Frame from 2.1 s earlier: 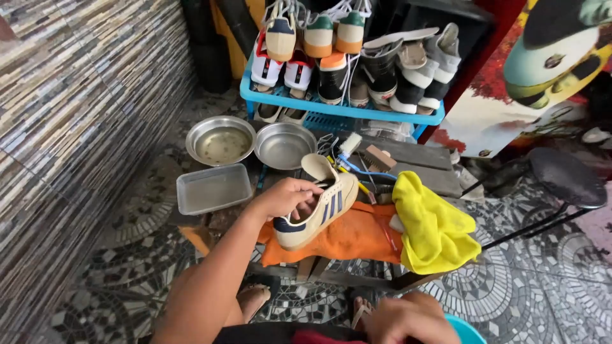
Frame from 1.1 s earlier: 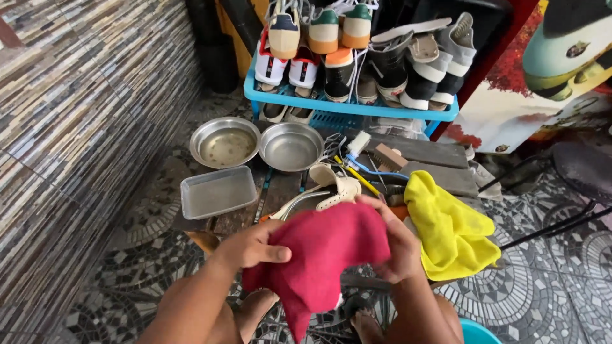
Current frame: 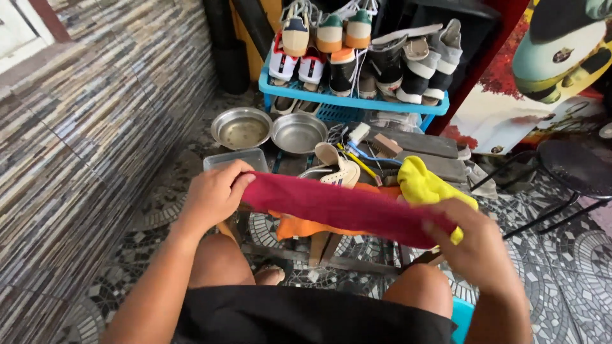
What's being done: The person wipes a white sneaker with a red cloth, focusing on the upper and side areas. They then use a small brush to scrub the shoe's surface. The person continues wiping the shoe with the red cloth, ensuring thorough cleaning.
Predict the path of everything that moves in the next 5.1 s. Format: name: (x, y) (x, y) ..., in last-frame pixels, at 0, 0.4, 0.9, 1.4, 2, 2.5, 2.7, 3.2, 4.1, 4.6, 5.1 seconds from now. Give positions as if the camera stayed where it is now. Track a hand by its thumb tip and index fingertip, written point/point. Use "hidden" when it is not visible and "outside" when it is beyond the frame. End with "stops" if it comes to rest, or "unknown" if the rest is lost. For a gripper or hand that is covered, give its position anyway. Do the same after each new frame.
red cloth: (339, 207) (333, 237) (338, 226) (338, 202) (336, 188) (343, 286) (332, 256) (339, 239) (319, 192) (334, 193) (330, 202)
left hand: (250, 175)/(249, 177) (264, 178)/(255, 187) (245, 173)/(244, 179) (237, 161)/(236, 172) (231, 131)/(234, 152) (245, 171)/(280, 173) (332, 178)/(345, 184) (344, 205)/(349, 197) (297, 162)/(300, 159) (290, 163)/(292, 157) (293, 164)/(293, 156)
right hand: (428, 226)/(425, 214) (410, 216)/(418, 209) (441, 203)/(440, 214) (446, 188)/(433, 189) (463, 160)/(445, 177) (453, 191)/(435, 187) (355, 196)/(349, 182) (347, 219)/(350, 200) (324, 229)/(333, 203) (376, 201)/(380, 197) (384, 193)/(377, 187)

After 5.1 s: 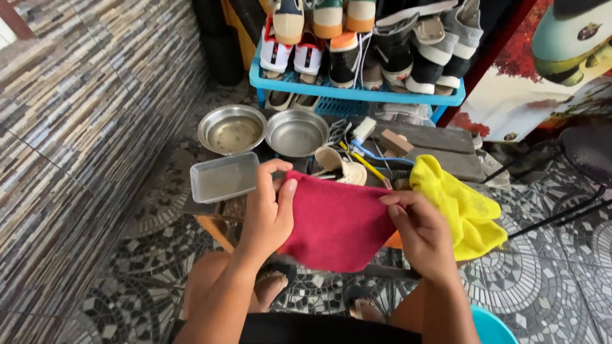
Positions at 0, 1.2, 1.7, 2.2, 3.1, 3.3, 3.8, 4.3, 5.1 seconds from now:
white sneaker with navy stripes: (339, 170) (339, 170) (339, 170) (339, 170) (339, 170) (339, 170) (339, 170) (329, 193) (330, 197)
red cloth: (335, 223) (342, 219) (341, 217) (339, 218) (355, 213) (348, 211) (352, 208) (383, 200) (392, 205)
left hand: (289, 180)/(289, 170) (313, 209)/(308, 195) (316, 247)/(309, 185) (319, 220)/(309, 200) (345, 227)/(339, 206) (336, 219)/(336, 210) (332, 216)/(328, 215) (315, 191)/(317, 179) (310, 201)/(320, 191)
right hand: (398, 208)/(390, 202) (373, 218)/(377, 203) (358, 252)/(376, 194) (367, 228)/(368, 218) (369, 215)/(382, 207) (341, 230)/(367, 204) (331, 232)/(371, 194) (384, 200)/(390, 187) (395, 193)/(399, 197)

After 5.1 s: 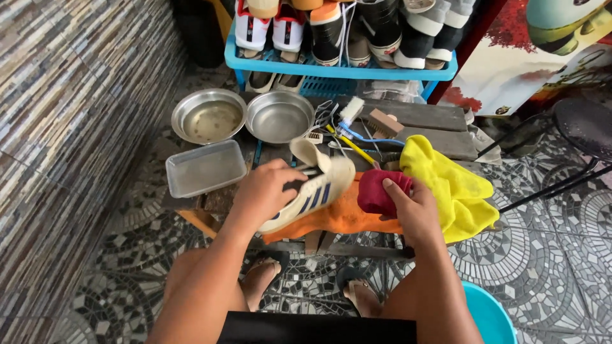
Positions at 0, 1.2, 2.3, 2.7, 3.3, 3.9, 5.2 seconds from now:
white sneaker with navy stripes: (311, 193) (305, 197) (293, 194) (296, 196) (292, 196) stops
red cloth: (382, 192) (345, 193) (352, 186) (358, 190) (341, 185) (350, 218) (322, 216)
left hand: (294, 193)/(305, 181) (294, 194)/(312, 191) (294, 195)/(312, 190) (294, 195)/(316, 187) (298, 194)/(307, 197) stops
right hand: (384, 179)/(389, 183) (348, 198)/(341, 183) (358, 168)/(365, 170) (346, 209)/(375, 179) (339, 202)/(354, 187) (345, 218)/(351, 203) (309, 213)/(322, 209)

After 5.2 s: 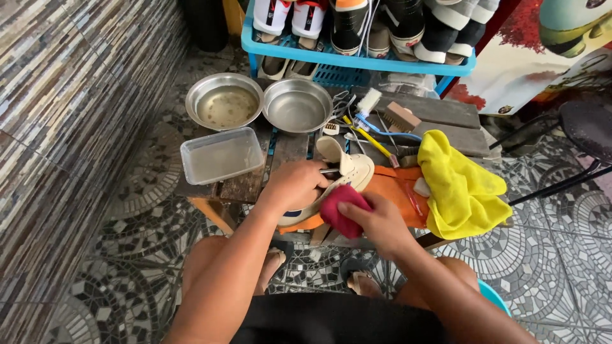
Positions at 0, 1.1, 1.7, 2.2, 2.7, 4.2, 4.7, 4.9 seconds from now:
red cloth: (343, 209) (372, 182) (378, 172) (369, 173) (369, 163) (353, 185) (391, 172) (370, 179)
right hand: (331, 206)/(342, 203) (369, 180)/(385, 169) (378, 187)/(374, 164) (365, 186)/(383, 163) (379, 165)/(369, 154) (355, 200)/(358, 179) (379, 180)/(398, 159) (357, 188)/(378, 183)

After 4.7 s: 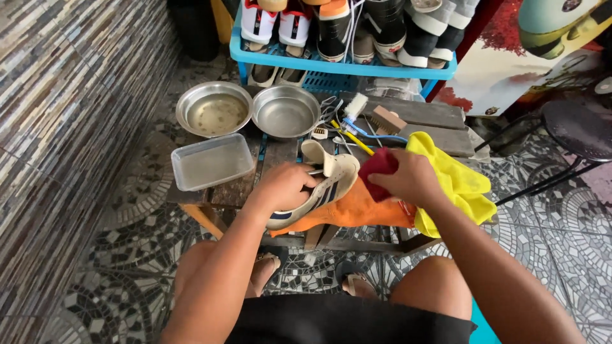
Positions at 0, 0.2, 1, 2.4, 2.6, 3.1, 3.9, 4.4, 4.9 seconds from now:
red cloth: (379, 173) (360, 181) (380, 177) (347, 166) (358, 153) (345, 184) (343, 202) (326, 190) (359, 196)
left hand: (308, 190)/(319, 188) (309, 191)/(322, 187) (309, 192)/(318, 192) (307, 195)/(313, 194) (307, 193)/(309, 193) (309, 192)/(311, 189) (309, 190)/(313, 187) (305, 194)/(299, 201) (307, 193)/(294, 201)
right hand: (367, 181)/(385, 160) (347, 190)/(368, 185) (366, 175)/(383, 170) (355, 175)/(353, 162) (353, 165)/(341, 152) (334, 178)/(350, 172) (329, 200)/(346, 200) (341, 198)/(327, 178) (356, 208)/(344, 184)

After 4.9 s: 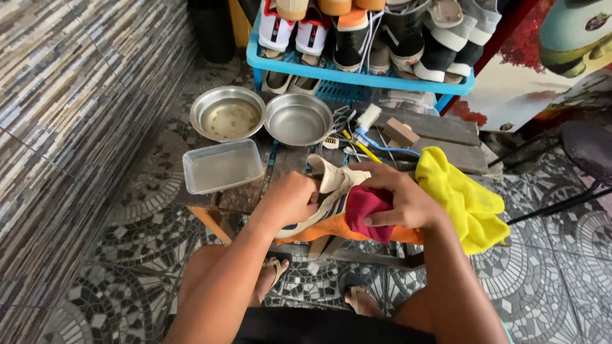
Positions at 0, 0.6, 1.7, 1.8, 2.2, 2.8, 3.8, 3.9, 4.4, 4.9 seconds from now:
red cloth: (368, 211) (358, 212) (345, 211) (337, 210) (328, 209) (320, 226) (322, 218) (322, 220) (369, 209) (332, 209)
left hand: (314, 203)/(301, 211) (320, 200)/(311, 185) (318, 201)/(321, 199) (315, 196)/(315, 201) (320, 195)/(310, 199) (318, 197)/(308, 204) (318, 195)/(313, 198) (319, 194)/(310, 201) (312, 194)/(320, 191) (317, 198)/(312, 204)
right hand: (365, 223)/(354, 197) (359, 226)/(342, 199) (345, 200)/(352, 211) (327, 204)/(341, 206) (333, 212)/(326, 198) (315, 227)/(330, 214) (314, 217)/(332, 209) (315, 222)/(332, 207) (362, 215)/(380, 190) (333, 218)/(335, 198)

